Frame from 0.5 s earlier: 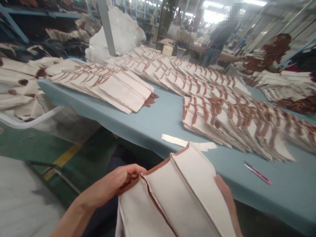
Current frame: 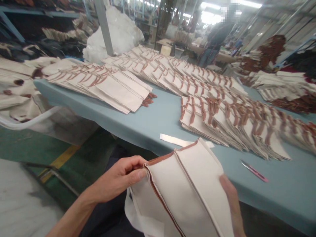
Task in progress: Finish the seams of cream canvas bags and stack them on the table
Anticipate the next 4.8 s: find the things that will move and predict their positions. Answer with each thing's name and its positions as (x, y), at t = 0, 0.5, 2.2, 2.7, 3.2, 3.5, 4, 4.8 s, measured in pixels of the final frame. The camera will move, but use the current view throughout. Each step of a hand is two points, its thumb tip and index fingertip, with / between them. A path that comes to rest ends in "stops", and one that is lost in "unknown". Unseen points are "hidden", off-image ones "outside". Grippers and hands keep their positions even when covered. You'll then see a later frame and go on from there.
cream canvas bag with brown trim: (182, 194) (174, 196) (169, 195) (162, 198) (158, 200) (157, 201) (158, 196) (151, 199)
left hand: (149, 170)/(151, 175) (143, 175)/(137, 183) (151, 179)/(151, 177) (149, 182)/(158, 166) (150, 178)/(160, 164) (151, 179)/(161, 165) (153, 182)/(168, 169) (153, 174)/(153, 180)
right hand: (214, 173)/(209, 176) (205, 172)/(193, 173) unknown

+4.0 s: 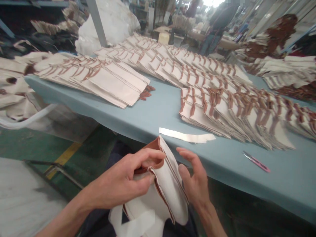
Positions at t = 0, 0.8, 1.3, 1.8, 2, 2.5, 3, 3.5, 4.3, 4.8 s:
cream canvas bag with brown trim: (156, 191) (148, 195) (149, 201) (146, 203) (145, 203) (146, 204) (146, 204) (148, 205) (147, 206) (145, 211)
left hand: (151, 177)/(166, 163) (150, 169)/(150, 175) (153, 172)/(149, 181) (153, 170)/(155, 178) (151, 171)/(153, 177) (147, 168)/(151, 175) (147, 168)/(148, 177) (152, 166)/(155, 175) (149, 172)/(150, 182) (147, 174)/(147, 185)
right hand: (177, 164)/(178, 154) (159, 168)/(168, 174) (160, 171)/(168, 174) (163, 166)/(164, 172) (161, 166)/(163, 172) (161, 170)/(161, 174) (160, 171)/(158, 176) (162, 167)/(159, 171) (159, 173)/(158, 181) (160, 173)/(162, 184)

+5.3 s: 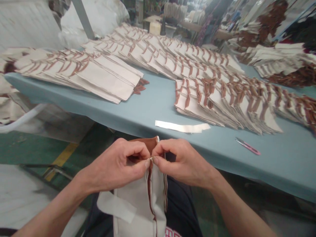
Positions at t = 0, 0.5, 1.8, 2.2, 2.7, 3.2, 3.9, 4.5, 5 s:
left hand: (147, 160)/(144, 172) (145, 159)/(141, 168) (143, 154)/(142, 162) (144, 157)/(140, 167) (138, 157)/(143, 163) (138, 160)/(135, 169) (147, 163)/(137, 172) (150, 163)/(144, 174) (143, 156)/(135, 168)
right hand: (158, 160)/(158, 167) (159, 157)/(163, 164) (154, 160)/(153, 162) (155, 162)/(159, 163) (149, 163)/(155, 163) (154, 168)/(155, 170) (157, 168)/(157, 175) (155, 171)/(163, 171) (157, 155)/(165, 160)

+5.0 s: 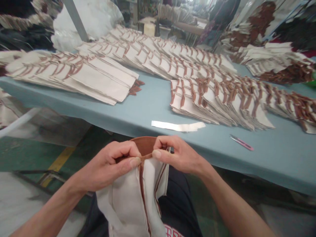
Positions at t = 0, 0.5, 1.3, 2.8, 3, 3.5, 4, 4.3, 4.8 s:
cream canvas bag with brown trim: (138, 190) (148, 188) (158, 190) (153, 193) (154, 195) (153, 197) (153, 190) stops
left hand: (139, 156)/(131, 168) (134, 157)/(141, 150) (147, 158)/(154, 163) (147, 159)/(144, 164) (149, 159)/(145, 165) (149, 162)/(143, 165) (147, 158)/(142, 161) (150, 158)/(145, 163) (149, 161)/(142, 168)
right hand: (153, 155)/(161, 159) (161, 164)/(165, 170) (165, 162)/(167, 168) (151, 157)/(160, 164) (150, 158)/(160, 164) (153, 159)/(157, 166) (156, 156)/(157, 162) (158, 155)/(158, 162) (162, 155)/(161, 165)

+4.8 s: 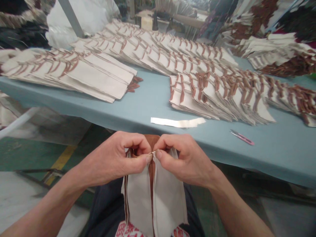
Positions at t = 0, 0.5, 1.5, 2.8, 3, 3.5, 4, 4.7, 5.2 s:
left hand: (147, 157)/(141, 165) (149, 152)/(143, 158) (146, 152)/(145, 156) (147, 157)/(150, 161) (144, 159)/(153, 158) (143, 157)/(148, 164) (142, 156)/(143, 164) (143, 151)/(145, 157) (144, 155)/(146, 163)
right hand: (160, 152)/(160, 161) (159, 149)/(160, 157) (158, 150)/(159, 157) (153, 156)/(164, 159) (154, 154)/(163, 159) (163, 160)/(161, 166) (163, 158)/(160, 166) (159, 149)/(157, 157) (157, 150)/(156, 159)

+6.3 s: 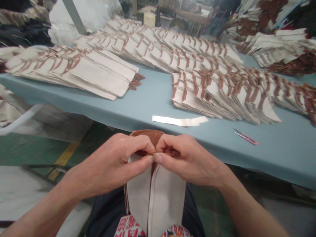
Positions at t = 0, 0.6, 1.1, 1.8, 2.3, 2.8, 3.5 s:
cream canvas bag with brown trim: (154, 184) (153, 186) (152, 187) (149, 192) (149, 185) (151, 183) (144, 180)
left hand: (149, 156)/(150, 165) (146, 156)/(145, 167) (146, 158)/(143, 167) (147, 158)/(142, 169) (150, 149)/(146, 158) (158, 147)/(140, 157) (131, 142)/(115, 157)
right hand: (153, 157)/(164, 163) (158, 158)/(161, 166) (157, 159)/(158, 168) (162, 155)/(162, 166) (162, 150)/(163, 150) (160, 150)/(162, 153) (172, 140)/(174, 149)

